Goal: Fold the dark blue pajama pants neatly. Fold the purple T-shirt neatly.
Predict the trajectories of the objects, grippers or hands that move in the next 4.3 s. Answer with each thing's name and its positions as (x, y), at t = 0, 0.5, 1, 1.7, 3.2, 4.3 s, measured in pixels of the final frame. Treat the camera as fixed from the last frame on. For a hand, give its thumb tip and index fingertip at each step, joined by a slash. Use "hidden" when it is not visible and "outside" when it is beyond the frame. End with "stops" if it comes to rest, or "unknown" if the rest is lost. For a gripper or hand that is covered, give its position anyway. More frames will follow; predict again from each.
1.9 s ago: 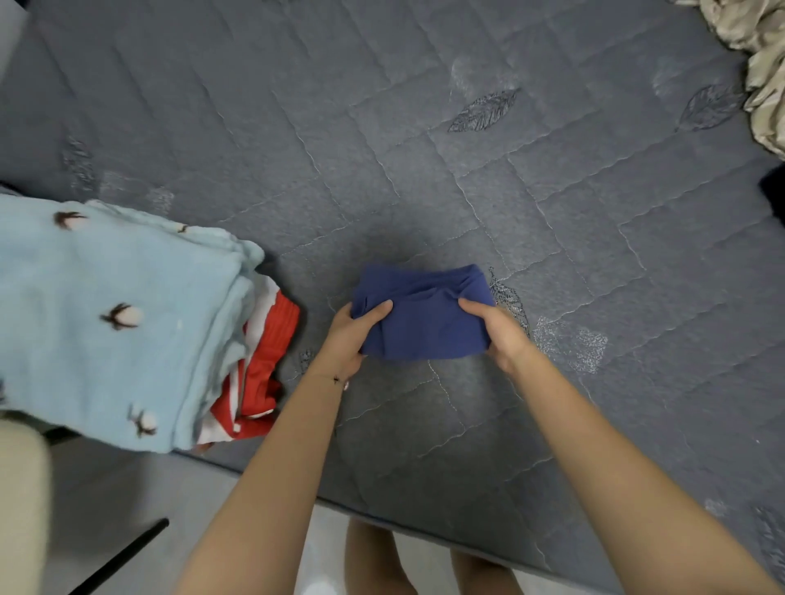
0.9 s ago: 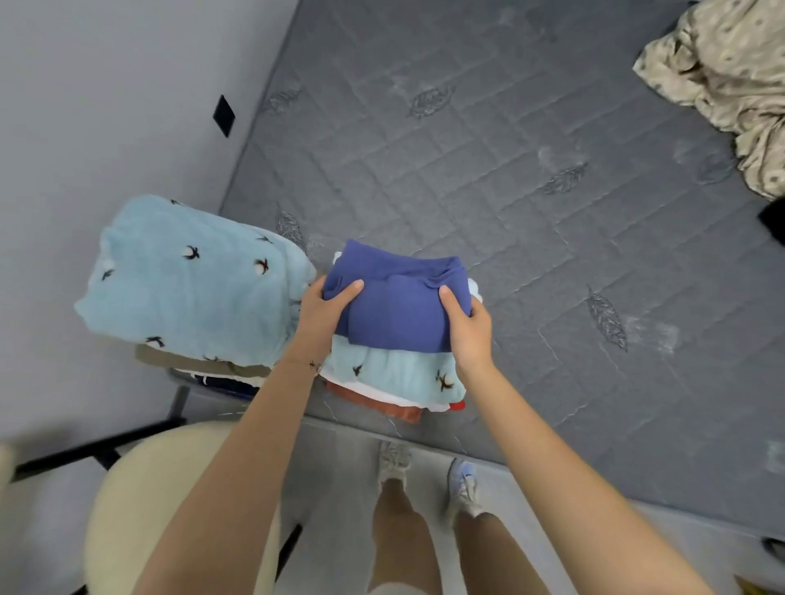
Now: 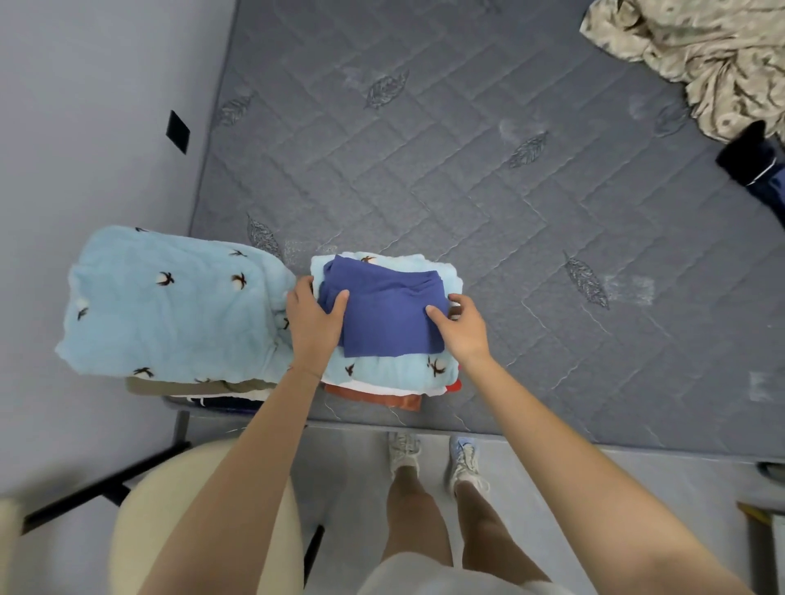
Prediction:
left hand: (346, 293)/(318, 285) (550, 312)/(530, 264) outside outside outside outside
right hand: (428, 306)/(445, 299) (595, 328)/(628, 297) outside outside outside outside

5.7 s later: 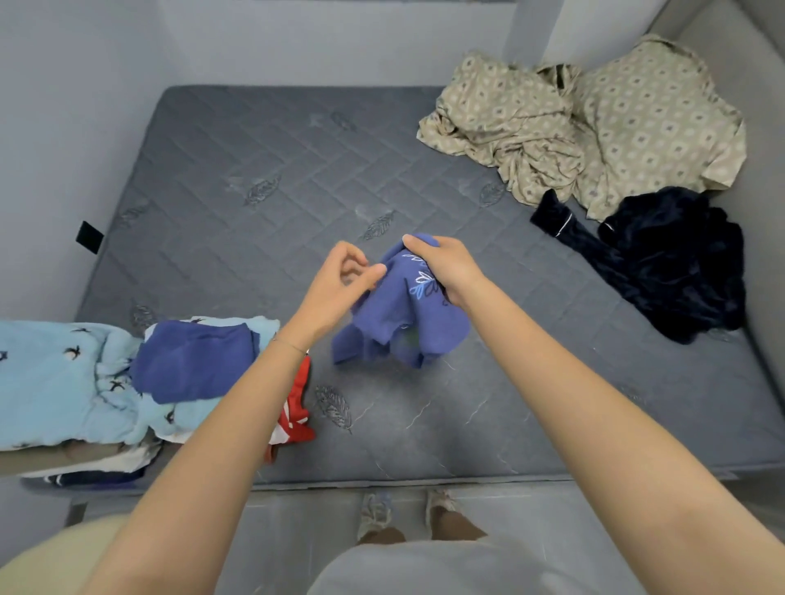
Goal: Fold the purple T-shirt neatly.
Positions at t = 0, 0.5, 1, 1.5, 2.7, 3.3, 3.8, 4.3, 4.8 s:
purple floral T-shirt: (405, 307) (427, 308) (424, 324) (412, 267) (399, 367) (396, 371) (397, 363) (380, 340) (379, 327)
left hand: (381, 272)/(369, 268) (387, 251)/(384, 274) (406, 239)/(390, 270) (345, 185)/(343, 218) (363, 365)/(356, 366) (375, 371)/(377, 373) (364, 320)/(367, 315) (349, 336)/(335, 333) (327, 283)/(333, 282)
right hand: (403, 240)/(401, 256) (450, 250)/(456, 255) (417, 316)/(421, 295) (438, 205)/(461, 220) (417, 362)/(424, 346) (395, 362)/(396, 343) (380, 333)/(369, 298) (364, 291)/(386, 289) (421, 276)/(428, 282)

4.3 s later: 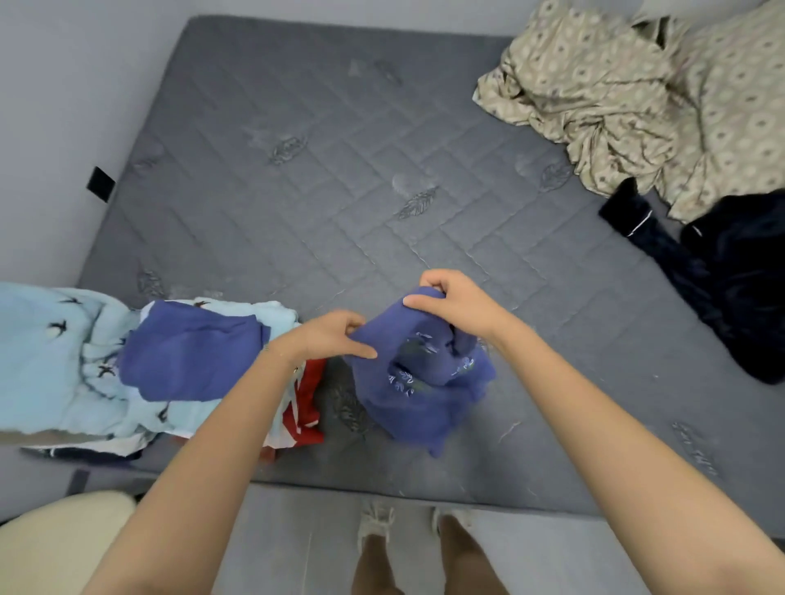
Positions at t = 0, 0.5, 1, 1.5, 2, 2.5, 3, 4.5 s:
purple floral T-shirt: (420, 368) (422, 356) (448, 300) (482, 299) (472, 328) (458, 326) (486, 367) (433, 368)
left hand: (378, 352)/(362, 346) (357, 286)/(366, 287) (365, 205)/(371, 212) (444, 270)/(440, 220) (473, 261)/(470, 272) (448, 316)/(458, 299) (496, 316)/(478, 322) (388, 404)/(382, 386)
right hand: (404, 301)/(433, 303) (484, 293)/(493, 302) (563, 210)/(569, 228) (500, 205)/(508, 220) (503, 300)/(523, 253) (500, 305)/(506, 313) (473, 322)/(501, 303) (482, 407)/(485, 386)

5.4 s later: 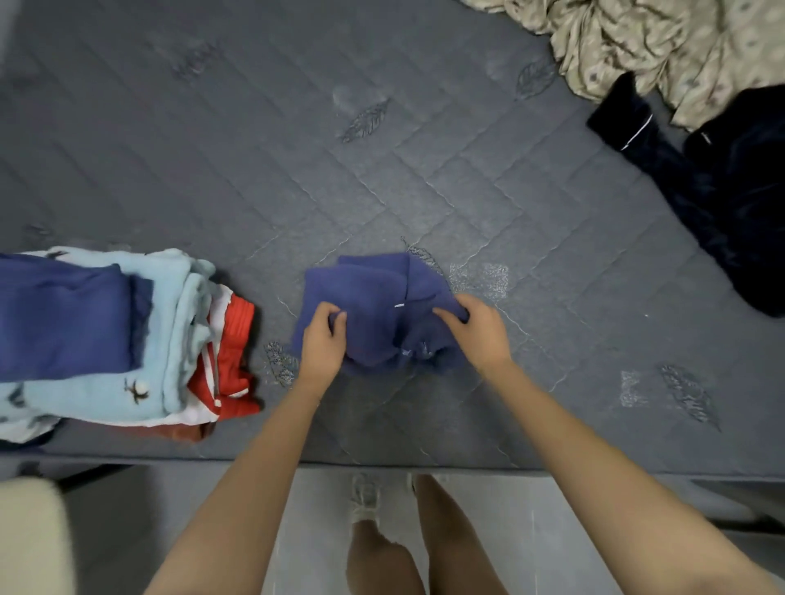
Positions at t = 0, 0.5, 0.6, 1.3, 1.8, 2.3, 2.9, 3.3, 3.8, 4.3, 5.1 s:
purple floral T-shirt: (383, 313) (374, 371) (389, 412) hidden (456, 342) (447, 293) (451, 298) (451, 287) (459, 282) (443, 296) (430, 292)
left hand: (343, 317)/(341, 324) (262, 291)/(264, 304) (231, 302)/(236, 322) unknown
right hand: (437, 309)/(457, 322) (502, 298)/(522, 343) (554, 309)/(584, 364) unknown

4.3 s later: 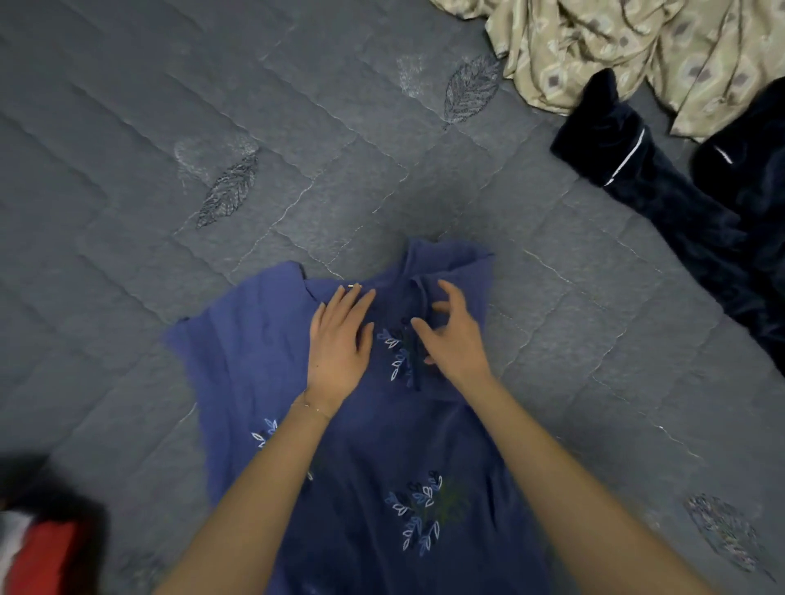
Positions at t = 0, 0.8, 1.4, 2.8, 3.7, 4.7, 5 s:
purple floral T-shirt: (374, 436) (355, 434) (339, 439) (372, 459) (372, 459) (375, 526) (373, 508)
left hand: (366, 324)/(369, 293) (183, 343)/(184, 328) (179, 391)/(169, 388) (269, 438)/(263, 392) outside outside outside
right hand: (413, 318)/(438, 282) (266, 332)/(265, 278) (187, 317)/(206, 321) (322, 416)/(336, 375) outside/(486, 562) outside (486, 592)/(481, 569)

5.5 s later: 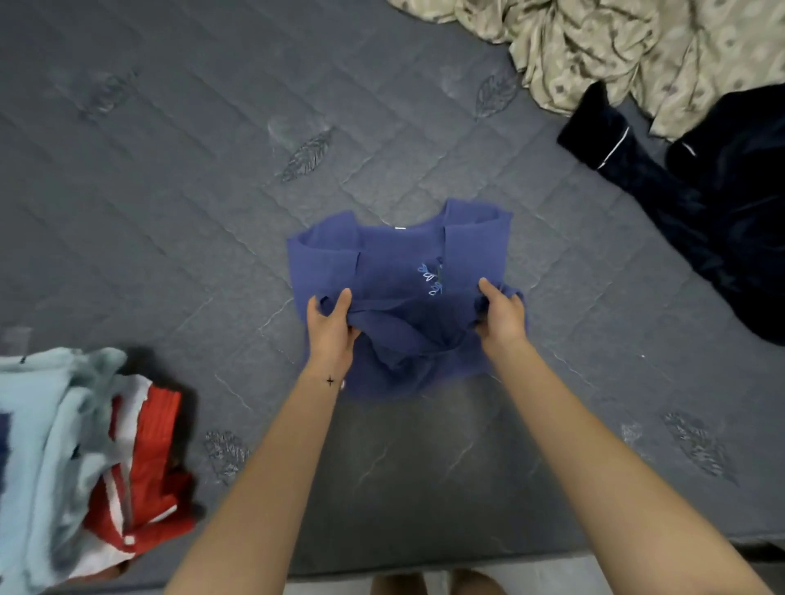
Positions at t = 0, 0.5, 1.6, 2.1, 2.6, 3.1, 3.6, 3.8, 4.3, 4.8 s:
purple floral T-shirt: (402, 307) (401, 279) (402, 263) (392, 267) (380, 269) (343, 279) (341, 274) (340, 275) (337, 300) (336, 306)
left hand: (346, 289)/(338, 284) (279, 233)/(274, 228) (407, 264)/(398, 231) (444, 316)/(432, 288) (471, 319)/(471, 307) (325, 331)/(337, 330) (319, 325)/(314, 336) (319, 328)/(316, 327) (259, 322)/(257, 319) (296, 355)/(283, 353)
right hand: (478, 281)/(486, 290) (503, 208)/(499, 206) (469, 241)/(495, 208) (484, 243)/(499, 250) (464, 232)/(470, 233) (319, 228)/(315, 216) (375, 242)/(412, 228) (374, 238)/(382, 239) (402, 307)/(412, 309) (396, 307)/(428, 273)

